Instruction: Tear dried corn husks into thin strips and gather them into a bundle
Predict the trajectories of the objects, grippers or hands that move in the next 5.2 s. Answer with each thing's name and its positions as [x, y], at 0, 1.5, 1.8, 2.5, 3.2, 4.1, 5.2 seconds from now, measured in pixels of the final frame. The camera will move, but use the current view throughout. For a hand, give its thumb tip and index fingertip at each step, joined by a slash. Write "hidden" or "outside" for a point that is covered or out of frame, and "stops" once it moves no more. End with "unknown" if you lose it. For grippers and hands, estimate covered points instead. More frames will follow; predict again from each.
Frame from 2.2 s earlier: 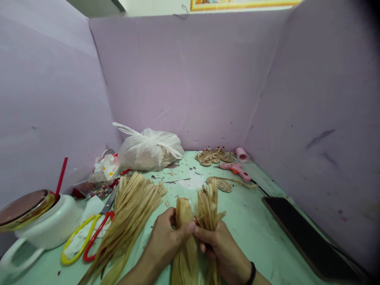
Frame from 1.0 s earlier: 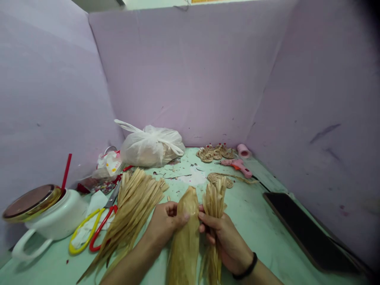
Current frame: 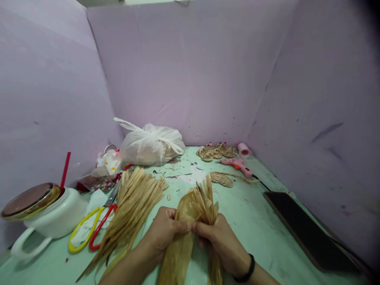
bundle of corn husk strips: [210, 223] hidden hidden [208, 224] [209, 225] [265, 215] [207, 227]
wide tan corn husk: [181, 239] [179, 224] [161, 235] [183, 244] [183, 241] [165, 233] [187, 243]
left hand: [195, 227]/[195, 229] [175, 202]/[167, 208] [177, 206]/[175, 210] [195, 225]/[191, 232] [191, 223]/[194, 225] [180, 203]/[177, 208] [197, 223]/[195, 226]

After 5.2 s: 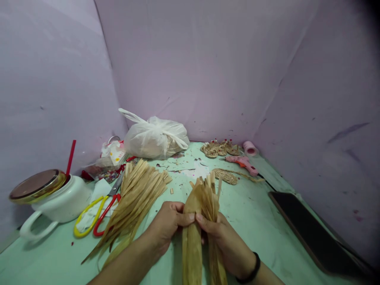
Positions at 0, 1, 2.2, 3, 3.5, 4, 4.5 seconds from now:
bundle of corn husk strips: [213, 222] [225, 217] [212, 219] [239, 217] [216, 224] [218, 218] [226, 217]
wide tan corn husk: [192, 236] [184, 227] [191, 235] [174, 215] [185, 236] [201, 243] hidden
left hand: [202, 218]/[199, 220] [191, 205]/[189, 214] [196, 222]/[195, 223] [165, 182]/[165, 183] [199, 205]/[198, 219] [201, 214]/[198, 224] [153, 184]/[151, 191]
right hand: [196, 214]/[195, 223] [209, 203]/[215, 208] [195, 218]/[196, 224] [226, 192]/[229, 192] [202, 203]/[206, 221] [206, 201]/[202, 213] [210, 202]/[219, 212]

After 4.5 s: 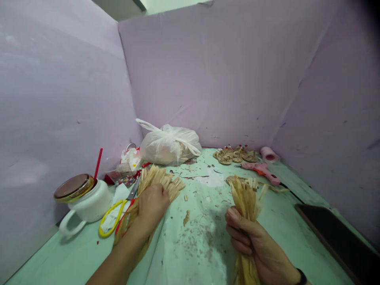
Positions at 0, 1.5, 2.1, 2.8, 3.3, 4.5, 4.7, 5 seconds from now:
bundle of corn husk strips: [246, 228] [235, 232] [234, 232] [233, 232] [231, 232] [234, 231] [236, 232] [248, 230]
narrow pale corn husk: hidden [215, 248] [209, 250] [208, 253] [208, 253] [211, 249] [213, 246] [207, 232]
left hand: [168, 190]/[166, 197] [213, 218]/[206, 228] [214, 219]/[205, 226] [213, 232]/[208, 240] [211, 235]/[208, 243] [213, 232]/[209, 236] [212, 224]/[208, 228] [192, 202]/[189, 207]
right hand: [228, 211]/[237, 223] [213, 224]/[215, 220] [209, 227]/[215, 233] [209, 233]/[218, 233] [211, 237]/[218, 236] [215, 231]/[217, 228] [215, 225]/[219, 224] [230, 211]/[235, 208]

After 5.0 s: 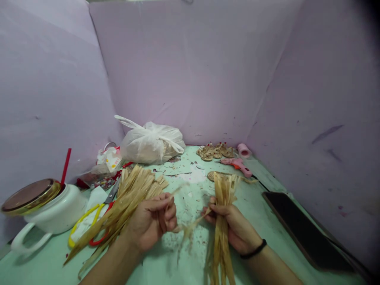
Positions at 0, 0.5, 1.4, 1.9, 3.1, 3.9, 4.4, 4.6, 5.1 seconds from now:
bundle of corn husk strips: [223, 220] [218, 220] [212, 220] [212, 219] [208, 219] [213, 220] [234, 209] [241, 206] [232, 209]
narrow pale corn husk: [185, 228] [177, 209] hidden hidden hidden hidden hidden hidden hidden
broad pale corn husk: hidden hidden hidden [186, 228] [198, 231] [204, 233] [226, 219] [230, 212] [221, 222]
red and yellow scissors: [103, 208] [103, 208] [103, 208] [103, 208] [100, 211] [86, 190] [124, 216] [140, 217] [175, 221]
left hand: [171, 200]/[168, 205] [180, 208]/[179, 214] [140, 187]/[141, 193] [185, 206]/[177, 213] [98, 207]/[97, 210] [79, 206]/[85, 191] [140, 206]/[144, 215] unknown
right hand: [208, 205]/[213, 201] [202, 204]/[202, 205] [199, 206]/[201, 214] [197, 211]/[196, 214] [193, 218]/[193, 219] [196, 217]/[197, 221] [212, 197]/[219, 210] [222, 192]/[224, 197] [211, 205]/[214, 211]

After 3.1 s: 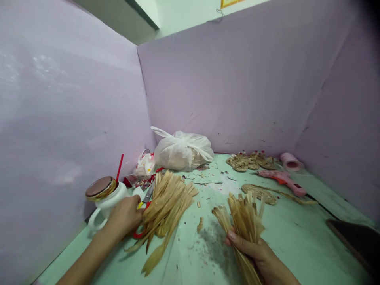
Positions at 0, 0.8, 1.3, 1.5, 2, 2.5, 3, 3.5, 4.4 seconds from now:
bundle of corn husk strips: [248, 236] [255, 238] [284, 231] [293, 229] [281, 230] [277, 230] [268, 231] [260, 232] [252, 241]
broad pale corn husk: [236, 247] [244, 251] [272, 241] [278, 233] [267, 242] [265, 245] [259, 248] [248, 249] [218, 253]
red and yellow scissors: [142, 207] [134, 187] [167, 214] [180, 218] [212, 229] [187, 214] [169, 202] [143, 207] [142, 209]
left hand: [141, 204]/[139, 206] [129, 200]/[132, 188] [179, 208]/[180, 217] unknown
right hand: [229, 231]/[230, 232] [233, 231]/[234, 236] [252, 212]/[261, 228] [265, 208]/[268, 215] [252, 220]/[256, 228] [249, 219]/[261, 238] [243, 220]/[253, 237] [238, 219]/[238, 233] [229, 227]/[232, 236]

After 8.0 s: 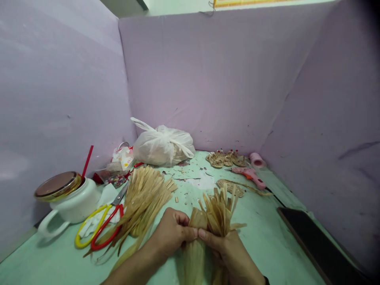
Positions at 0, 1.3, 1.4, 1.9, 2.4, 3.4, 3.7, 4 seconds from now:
bundle of corn husk strips: [220, 231] [218, 229] [223, 229] [220, 228] [230, 230] [226, 226] stops
broad pale corn husk: [195, 249] [195, 246] [200, 246] [202, 246] [190, 218] hidden hidden hidden
left hand: [202, 231]/[190, 236] [210, 240]/[207, 223] [209, 235]/[207, 231] [202, 231]/[196, 233] [191, 209]/[188, 213] [157, 187]/[158, 187] [163, 196]/[162, 199] [158, 202]/[160, 208]
right hand: [197, 229]/[196, 212] [198, 224]/[196, 226] [200, 224]/[201, 225] [198, 227]/[204, 231] [215, 210]/[216, 213] [211, 214]/[213, 222] [210, 213]/[214, 227] [209, 213]/[215, 229]

